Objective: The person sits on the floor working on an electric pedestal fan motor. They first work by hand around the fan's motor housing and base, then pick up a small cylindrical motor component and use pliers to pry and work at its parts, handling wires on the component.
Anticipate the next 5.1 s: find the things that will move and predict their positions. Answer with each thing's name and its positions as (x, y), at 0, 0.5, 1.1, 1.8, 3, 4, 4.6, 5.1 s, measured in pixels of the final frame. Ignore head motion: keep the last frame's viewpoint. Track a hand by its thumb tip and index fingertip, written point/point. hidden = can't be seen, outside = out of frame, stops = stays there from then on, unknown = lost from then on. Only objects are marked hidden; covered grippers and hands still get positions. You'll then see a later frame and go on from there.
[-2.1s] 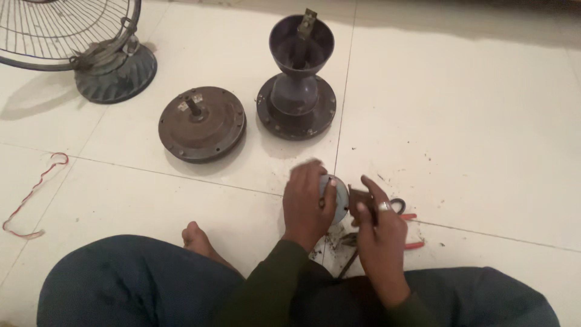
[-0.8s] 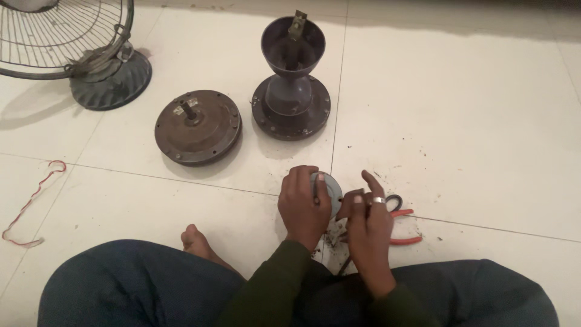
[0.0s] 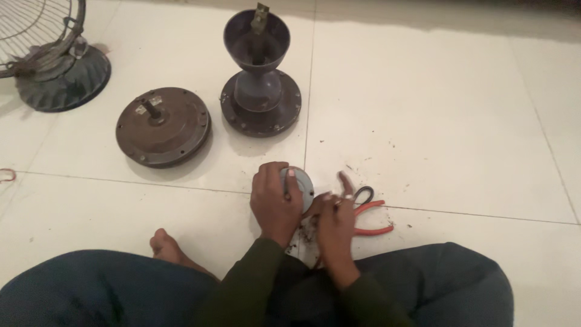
small gray cylindrical motor: (297, 191) (290, 191) (257, 194) (241, 201) (244, 203) (247, 197) (248, 199) (242, 202)
brown sandpaper piece: (317, 204) (304, 218) (292, 189) (253, 213) (255, 209) (267, 199) (265, 201) (249, 206)
left hand: (290, 174)/(287, 168) (286, 174)/(282, 167) (254, 171)/(261, 161) (211, 174)/(225, 170) (210, 176)/(224, 176) (213, 176)/(229, 179) (214, 179)/(225, 183) (213, 181)/(225, 183)
right hand: (325, 200)/(335, 179) (311, 210)/(330, 190) (313, 177)/(328, 153) (265, 206)/(264, 172) (267, 211)/(258, 169) (273, 211)/(273, 178) (271, 203)/(271, 176) (253, 209)/(250, 188)

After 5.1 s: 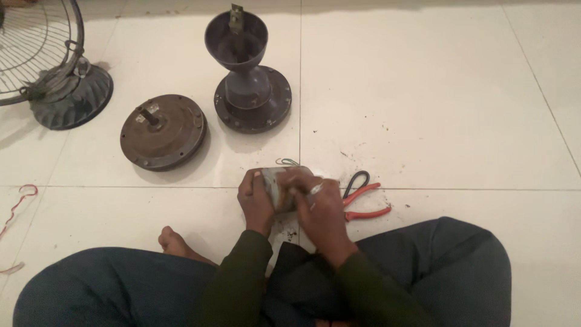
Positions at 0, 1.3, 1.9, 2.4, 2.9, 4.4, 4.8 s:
small gray cylindrical motor: (281, 189) (278, 192) (286, 197) (286, 187) (280, 190) (288, 167) (285, 178)
brown sandpaper piece: (291, 188) (283, 194) (300, 196) (275, 202) (298, 183) (313, 157) (312, 159)
left hand: (257, 174)/(265, 175) (256, 178)/(267, 178) (266, 174)/(279, 176) (249, 174)/(266, 173) (248, 170)/(265, 170) (248, 147)/(260, 139) (253, 166)/(262, 158)
right hand: (294, 190)/(291, 174) (290, 195)/(289, 185) (300, 190)/(296, 172) (297, 201)/(283, 186) (304, 190)/(300, 180) (306, 162)/(297, 133) (302, 184)/(287, 159)

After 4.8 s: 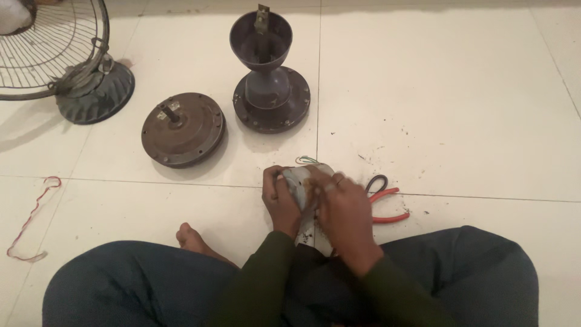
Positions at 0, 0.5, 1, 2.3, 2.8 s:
small gray cylindrical motor: (304, 188) (309, 185) (307, 185) (306, 180) (303, 169)
left hand: (280, 178)/(287, 172) (281, 172)/(289, 167) (281, 170)/(290, 165) (277, 158)/(284, 159) (278, 138)/(281, 141)
right hand: (318, 195)/(308, 176) (314, 192)/(307, 176) (320, 184)/(313, 166) (332, 179)/(333, 182) (323, 185)/(327, 178)

